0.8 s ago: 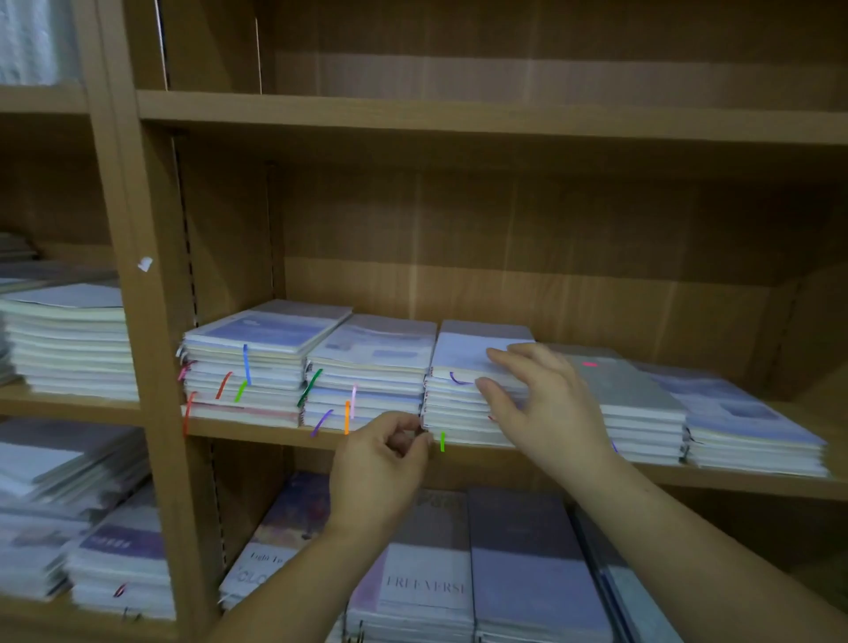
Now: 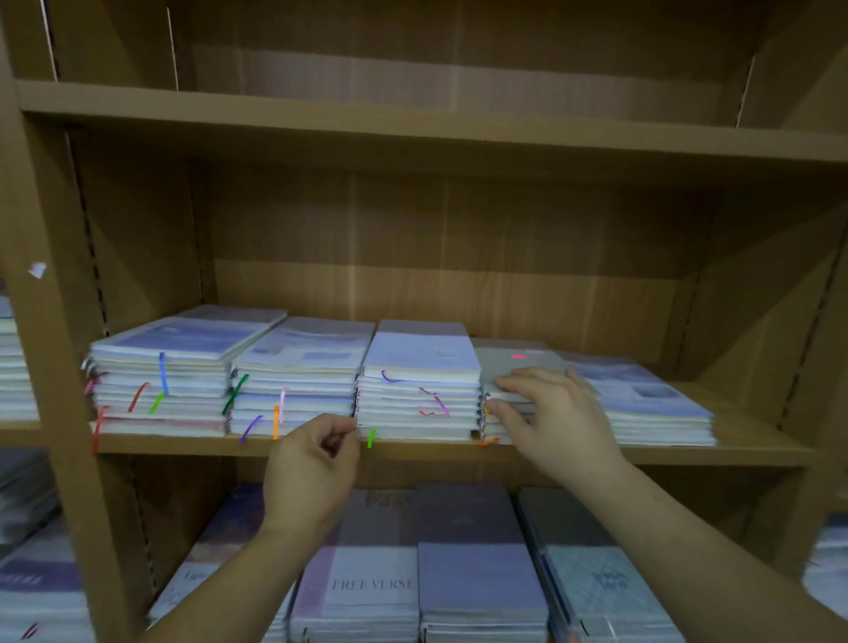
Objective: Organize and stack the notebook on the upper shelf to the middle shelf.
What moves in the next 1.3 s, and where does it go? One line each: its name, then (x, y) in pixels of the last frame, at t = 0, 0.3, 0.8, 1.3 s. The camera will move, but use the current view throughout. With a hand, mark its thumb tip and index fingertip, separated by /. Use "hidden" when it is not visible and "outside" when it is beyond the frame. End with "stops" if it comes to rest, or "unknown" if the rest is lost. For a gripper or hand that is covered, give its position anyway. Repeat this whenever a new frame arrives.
short stack of purple and white patterned notebooks: (645, 400) (645, 400) (626, 400) (625, 399)
left hand: (355, 436)/(358, 436) (377, 438)/(377, 439) (645, 496)/(611, 425) (644, 504)/(605, 424)
right hand: (492, 402)/(498, 384) (540, 412)/(550, 389) (677, 438)/(686, 402) (684, 426)/(702, 395)

